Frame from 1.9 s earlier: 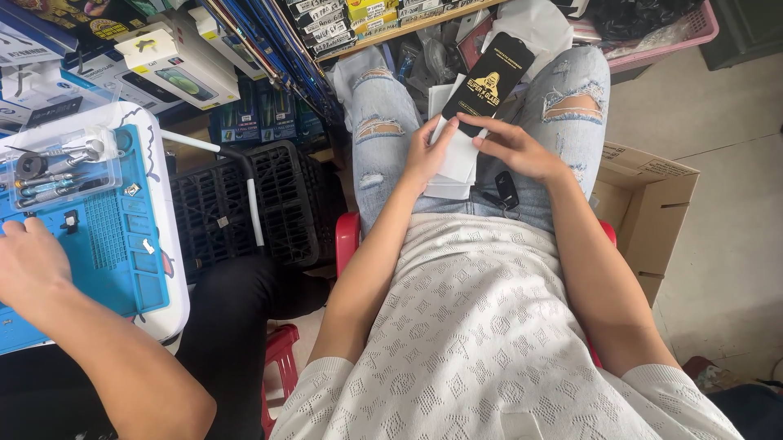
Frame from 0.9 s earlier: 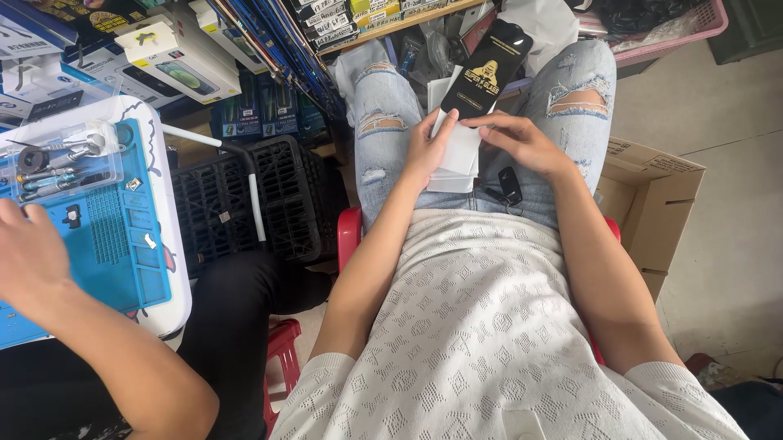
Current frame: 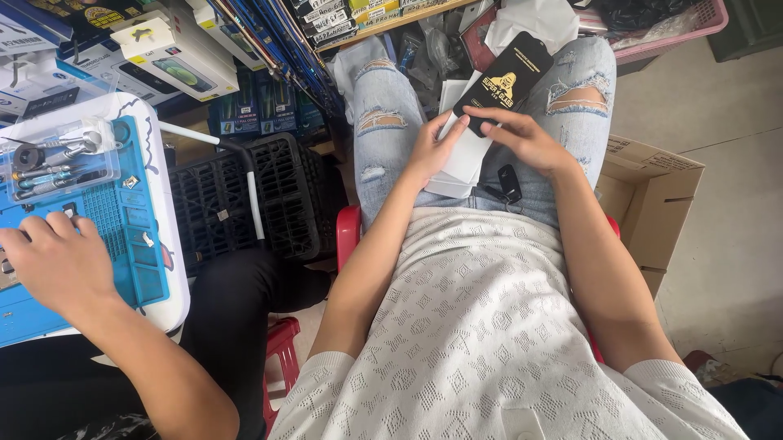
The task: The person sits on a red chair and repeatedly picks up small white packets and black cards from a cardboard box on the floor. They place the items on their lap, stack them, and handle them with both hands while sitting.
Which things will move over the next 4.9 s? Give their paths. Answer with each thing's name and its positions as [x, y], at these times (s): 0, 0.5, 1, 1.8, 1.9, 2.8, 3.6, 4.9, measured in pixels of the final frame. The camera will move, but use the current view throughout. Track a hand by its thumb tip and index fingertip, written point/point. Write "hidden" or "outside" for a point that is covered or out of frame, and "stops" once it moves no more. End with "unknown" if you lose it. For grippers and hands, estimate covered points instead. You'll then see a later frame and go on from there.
black screen protector with gold logo: [503, 84] [507, 95] [508, 91] [507, 90] [508, 93] [497, 82] [506, 87] [531, 69]
right hand: [482, 126]/[464, 111] [515, 91]/[529, 49] [502, 100]/[493, 76] [505, 104]/[500, 81] [525, 87]/[539, 47] [530, 84]/[532, 54] [493, 111]/[478, 94] [537, 79]/[544, 77]

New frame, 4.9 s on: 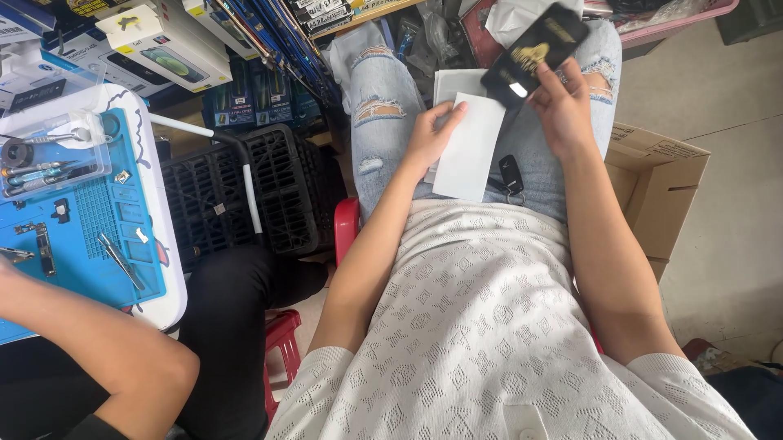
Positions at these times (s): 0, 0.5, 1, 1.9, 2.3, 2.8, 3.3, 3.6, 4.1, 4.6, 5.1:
black screen protector with gold logo: [533, 55] [515, 58] [498, 82] hidden hidden hidden hidden hidden hidden hidden hidden
white paper sleeve: [469, 148] [470, 148] [471, 150] [502, 106] [730, 117] [601, 211] [591, 204] [588, 186] hidden hidden hidden
stack of white sleeves: [447, 122] [447, 122] [450, 123] [451, 123] [457, 122] [464, 123] [470, 124] [470, 125] [458, 125] [457, 131] [453, 125]
left hand: [464, 105]/[472, 116] [465, 106]/[474, 112] [469, 109]/[476, 120] [444, 94]/[465, 104] [449, 98]/[470, 107] [459, 99]/[475, 109] [465, 100]/[480, 110] [466, 102]/[482, 110] [458, 114]/[466, 98] [473, 114]/[468, 86] [473, 117]/[464, 83]
right hand: [540, 66]/[546, 63] [518, 79]/[520, 62] [508, 91]/[531, 43] [531, 77]/[543, 61] outside [610, 223]/[620, 229] [593, 216]/[609, 223] [585, 204]/[603, 204] [654, 53]/[653, 49] [516, 81]/[511, 71] [500, 84]/[494, 87]

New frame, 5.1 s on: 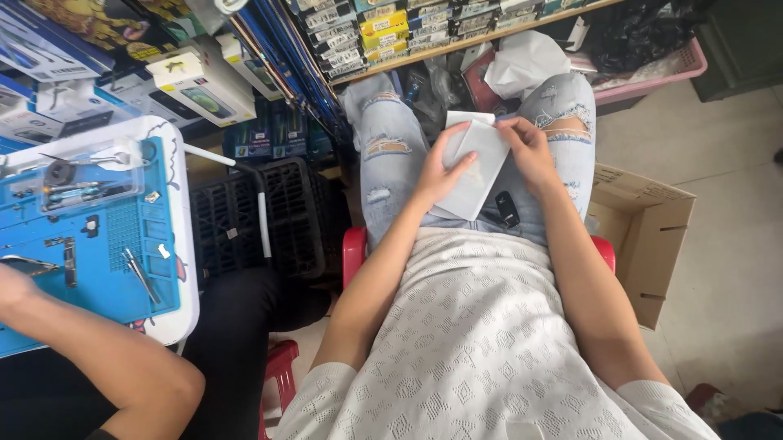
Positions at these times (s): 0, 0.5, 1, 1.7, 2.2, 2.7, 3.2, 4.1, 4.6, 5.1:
second black screen protector with gold logo: hidden hidden hidden [514, 110] [533, 104] [512, 119] [502, 123] [493, 120] [498, 124] [487, 114]
second white paper sleeve: [471, 169] [487, 156] [479, 164] [480, 158] [477, 160] [464, 145] [460, 143] [452, 139] [458, 141] [447, 138]
left hand: [476, 152]/[467, 123] [484, 156]/[480, 148] [489, 164]/[480, 166] [479, 158]/[483, 153] [476, 159]/[476, 161] [468, 148]/[460, 167] [466, 149]/[459, 166] [457, 143]/[458, 155] [462, 147]/[466, 155] [455, 139]/[454, 158]
right hand: [500, 125]/[495, 127] [521, 116]/[514, 126] [505, 127]/[503, 136] [514, 120]/[519, 131] [543, 104]/[540, 116] [524, 115]/[517, 116] [505, 126]/[506, 97] [477, 158]/[463, 133] [505, 125]/[514, 92] [489, 141]/[474, 136]

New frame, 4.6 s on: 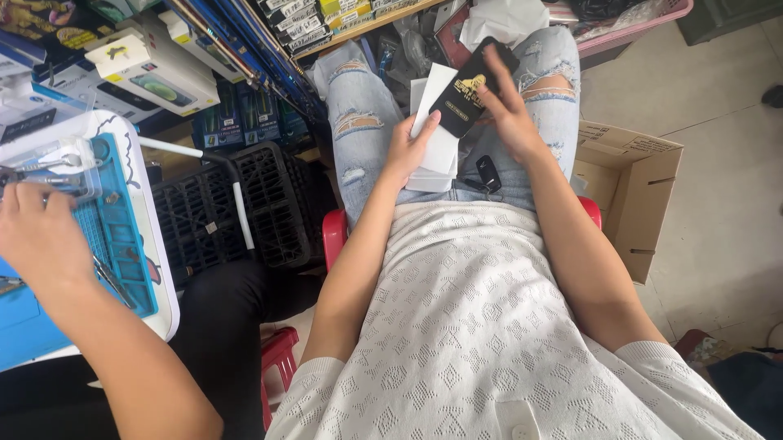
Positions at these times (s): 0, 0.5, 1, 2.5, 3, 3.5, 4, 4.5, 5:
second black screen protector with gold logo: [473, 87] [461, 76] [465, 81] [478, 90] [472, 85] [459, 76] [472, 88] [455, 74] [468, 83]
left hand: [438, 114]/[444, 123] [430, 106]/[431, 128] [433, 112]/[435, 128] [442, 118]/[443, 133] [437, 114]/[439, 128] [427, 108]/[433, 117] [442, 112]/[439, 134] [426, 103]/[428, 124] [436, 114]/[443, 119]
right hand: [480, 86]/[488, 49] [465, 106]/[450, 102] [455, 123]/[453, 74] [481, 85]/[496, 43] [470, 98]/[460, 77] [453, 125]/[439, 97] [495, 78]/[507, 44] [447, 134]/[432, 119] [492, 80]/[501, 44]

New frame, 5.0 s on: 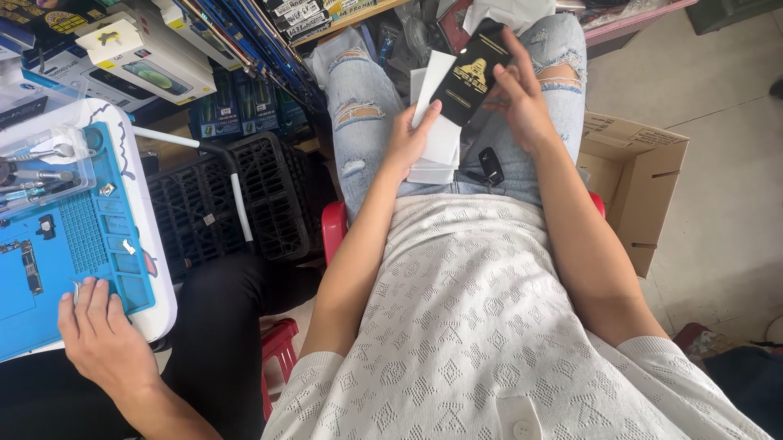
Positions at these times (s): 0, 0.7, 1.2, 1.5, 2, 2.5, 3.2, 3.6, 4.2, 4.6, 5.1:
second black screen protector with gold logo: [472, 72] [479, 78] [478, 75] [482, 79] [465, 68] [476, 75] [455, 61] [469, 69] [474, 73] [483, 80] [461, 64]
left hand: [439, 104]/[446, 109] [443, 108]/[444, 121] [441, 105]/[447, 112] [445, 107]/[442, 129] [433, 98]/[435, 118] [439, 106]/[446, 107] [426, 97]/[431, 107] [434, 102]/[439, 113] [439, 105]/[444, 102] [446, 110]/[448, 121] [433, 96]/[435, 116]
right hand: [497, 69]/[507, 31] [477, 86]/[465, 64] [460, 113]/[449, 78] [474, 85]/[469, 57] [453, 119]/[439, 94] [481, 82]/[483, 47] [458, 125]/[440, 117] [471, 96]/[462, 68] [457, 128]/[438, 99] [485, 77]/[501, 31] [455, 128]/[440, 110]

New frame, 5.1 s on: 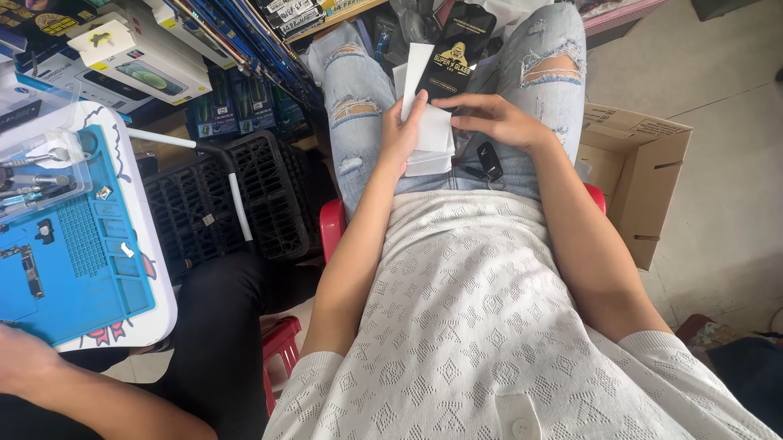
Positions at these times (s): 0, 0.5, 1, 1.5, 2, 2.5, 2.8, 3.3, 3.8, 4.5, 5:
stack of white sleeves: [426, 127] [430, 131] [432, 132] [423, 120] [425, 122] [424, 120] [421, 119] [423, 112] [435, 114] [419, 92] [463, 92]
second black screen protector with gold logo: [454, 56] [470, 67] [477, 68] [496, 53] [486, 52] [470, 71] [462, 76] hidden hidden hidden hidden
second white paper sleeve: [418, 92] [427, 93] [435, 101] [436, 132] [440, 134] [441, 135] [439, 135] [436, 130] [506, 73] [608, 167] [573, 173]
left hand: [426, 90]/[429, 110] [434, 100]/[440, 106] [433, 95]/[446, 103] [431, 100]/[440, 105] [435, 101]/[446, 99] [438, 102]/[447, 94] [437, 102]/[450, 103] [427, 93]/[439, 93] [437, 97]/[452, 101] [421, 78]/[426, 74] [465, 83]/[469, 82]
right hand: [450, 122]/[434, 104] [491, 62]/[522, 15] [480, 73]/[479, 68] [500, 58]/[507, 56] [493, 63]/[489, 57] [478, 80]/[489, 62] [475, 87]/[489, 34] [458, 111]/[454, 90] [532, 48]/[542, 27] [633, 173]/[639, 175] [569, 191]/[578, 201]

